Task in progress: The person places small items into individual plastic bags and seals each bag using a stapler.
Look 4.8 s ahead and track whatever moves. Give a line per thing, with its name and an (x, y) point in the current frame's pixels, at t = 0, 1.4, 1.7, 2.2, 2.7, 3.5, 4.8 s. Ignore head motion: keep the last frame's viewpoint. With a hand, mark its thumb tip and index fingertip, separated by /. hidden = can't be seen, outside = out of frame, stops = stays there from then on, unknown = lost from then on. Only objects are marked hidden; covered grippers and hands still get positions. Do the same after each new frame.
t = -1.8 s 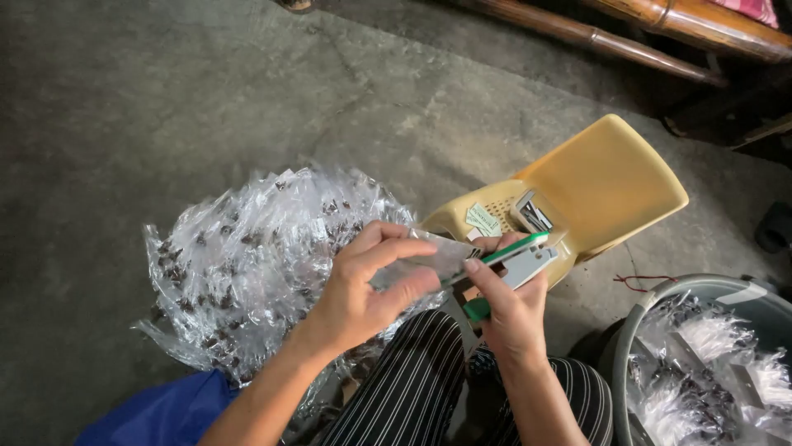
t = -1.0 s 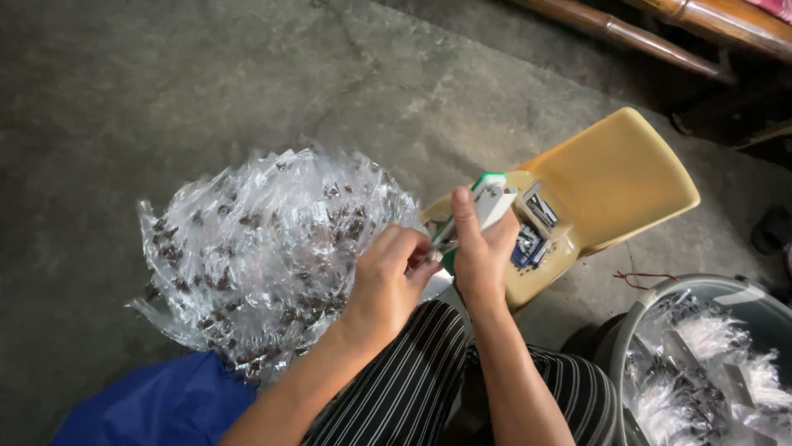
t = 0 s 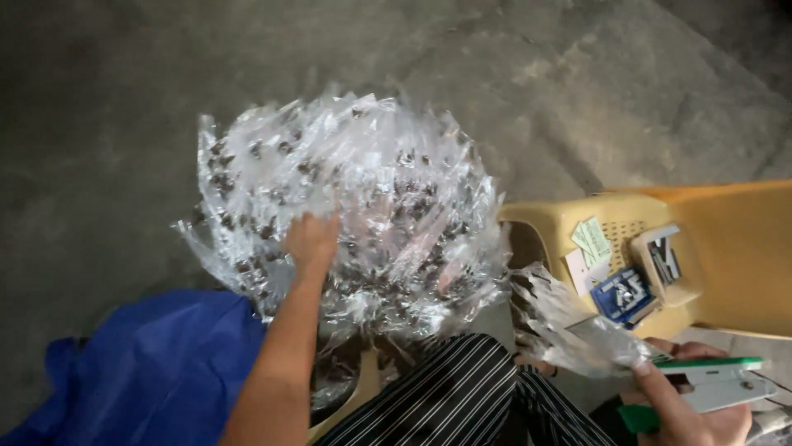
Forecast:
green and white stapler: (699, 387) outside outside (684, 356) (681, 354) (660, 358) (654, 384)
bunch of small clear bags on a card: (579, 332) outside outside (559, 420) (560, 417) (539, 393) (551, 402)
left hand: (336, 217)/(313, 224) outside (568, 407)/outside (562, 397)/(566, 387) (570, 404)/(575, 393) (547, 382)/(546, 365) (556, 368)/(568, 382)
right hand: (637, 359)/(675, 358) outside (682, 428)/(733, 444) (676, 311)/(644, 339) (665, 310)/(648, 347) (632, 324)/(629, 339) (636, 347)/(649, 341)

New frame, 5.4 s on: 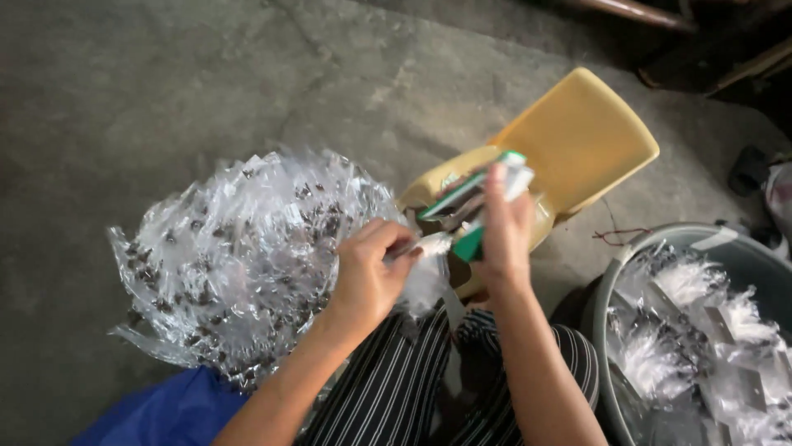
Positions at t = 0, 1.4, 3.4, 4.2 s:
green and white stapler: (483, 198) (486, 237) hidden (723, 434)
bunch of small clear bags on a card: (423, 273) (424, 240) hidden hidden
left hand: (426, 254)/(418, 250) (441, 252)/(395, 209) (405, 296)/(407, 281) (456, 210)/(454, 200)
right hand: (502, 168)/(485, 178) (443, 240)/(462, 230) unknown

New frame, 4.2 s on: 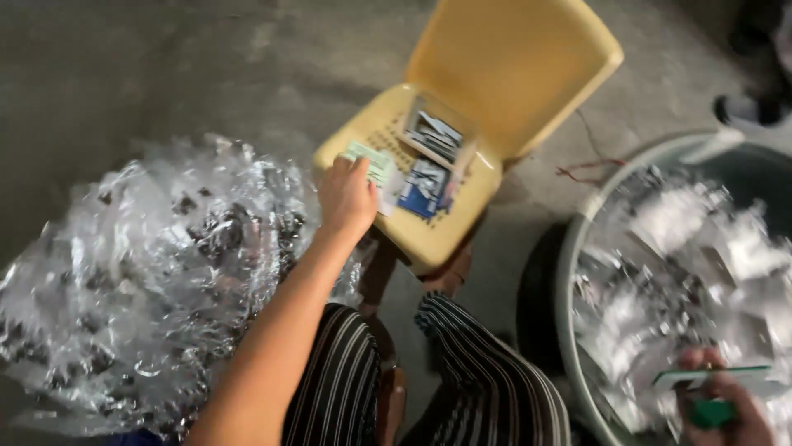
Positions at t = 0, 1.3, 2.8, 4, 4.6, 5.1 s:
green and white stapler: (712, 390) (421, 254) (220, 301) (217, 281) (392, 300) (398, 315)
bunch of small clear bags on a card: hidden hidden (133, 329) (178, 375) (336, 308) (337, 313)
green printed paper label: (369, 161) (309, 287) (16, 358) (91, 408) hidden hidden
left hand: (367, 182)/(362, 168) (273, 296)/(268, 297) outside (203, 350)/(155, 353) (308, 419)/(310, 400) (283, 421)/(280, 400)
right hand: (720, 373)/(711, 351) (411, 278)/(385, 252) (172, 315)/(180, 296) (168, 258)/(204, 268) (354, 300)/(377, 271) (369, 298)/(387, 284)

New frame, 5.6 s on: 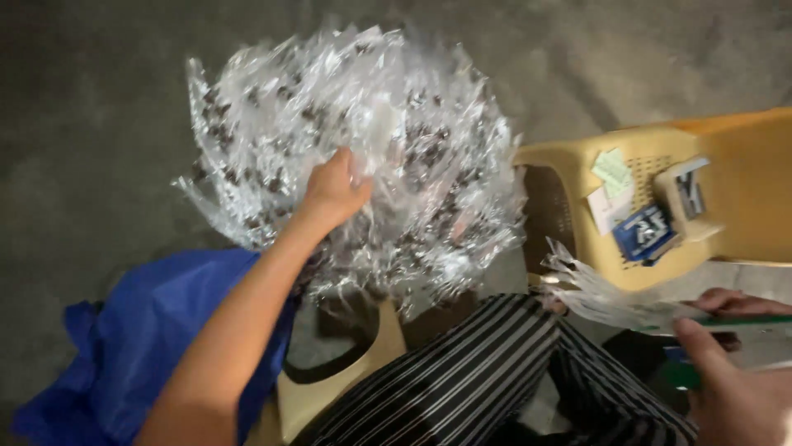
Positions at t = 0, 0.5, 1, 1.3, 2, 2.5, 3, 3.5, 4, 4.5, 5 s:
green and white stapler: (736, 344) (738, 314) (686, 288) (769, 326) (723, 315) outside outside outside (748, 289) outside (696, 304)
bunch of small clear bags on a card: (606, 297) (608, 268) (588, 262) (624, 291) (631, 285) (701, 258) (718, 380) (653, 312) (663, 248) (667, 281) (605, 262)
green printed paper label: hidden (641, 279) (594, 255) (605, 260) (630, 271) (720, 241) hidden hidden hidden (724, 295) (615, 262)
left hand: (368, 184)/(354, 173) (402, 179)/(384, 164) (423, 146)/(420, 152) (428, 164)/(412, 143) (486, 154)/(478, 162) (677, 361)/(666, 264) (719, 433)/outside (666, 307)/(683, 300) (653, 252)/(666, 229) (418, 192)/(416, 183) (489, 153)/(485, 146)
right hand: (681, 314)/(727, 315) (671, 292)/(709, 288) (632, 279)/(654, 265) (689, 303)/(722, 292) (670, 293)/(705, 282) (772, 276)/outside outside outside/(770, 261) (666, 271)/(719, 265) (737, 315)/outside (642, 293)/(672, 278)

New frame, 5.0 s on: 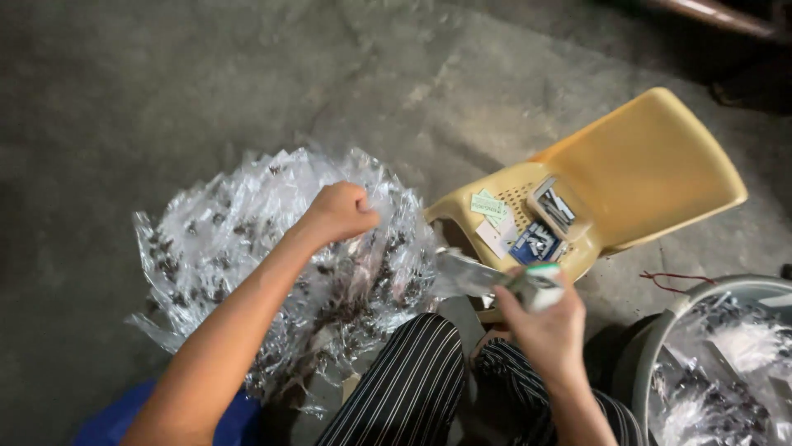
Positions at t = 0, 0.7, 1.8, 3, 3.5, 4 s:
green and white stapler: (536, 286) (561, 305) (540, 235) (506, 315) (537, 305) (538, 311)
bunch of small clear bags on a card: (464, 275) (472, 290) (447, 320) (479, 290) (478, 293) (450, 317)
green printed paper label: (470, 273) hidden hidden hidden hidden (493, 300)
left hand: (361, 219)/(349, 214) (481, 316)/(482, 205) (461, 301)/(450, 278) (465, 306)/(472, 266) (458, 291)/(456, 277) (484, 287)/(486, 271)
right hand: (496, 290)/(514, 272) (499, 294)/(528, 293) (522, 208)/(517, 235) (486, 306)/(504, 296) (494, 305)/(505, 304) (504, 316)/(517, 310)

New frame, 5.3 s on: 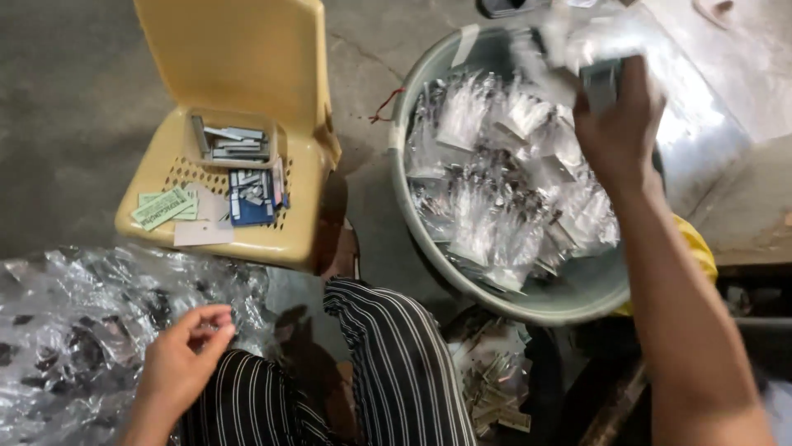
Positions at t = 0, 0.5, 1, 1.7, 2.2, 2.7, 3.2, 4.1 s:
green and white stapler: (601, 84) (535, 240) (502, 191) (295, 181) (269, 206) (279, 207) (149, 253) (187, 292)
green printed paper label: (162, 208) (162, 208) (166, 199) (154, 195) (207, 240) (209, 258) outside outside
small clear bag of dark items: hidden hidden hidden hidden hidden (114, 335) (1, 317) outside
left hand: (231, 332)/(232, 314) (181, 218)/(170, 205) (159, 204)/(159, 192) (154, 207)/(148, 203) (116, 303)/(110, 314) (123, 331)/(120, 343) (38, 435)/(16, 423) outside
right hand: (578, 86)/(612, 72) (523, 248)/(540, 219) (460, 194)/(475, 188) (261, 205)/(266, 177) (244, 231)/(250, 204) (253, 238)/(248, 208) (105, 300)/(123, 260) (128, 302)/(137, 262)

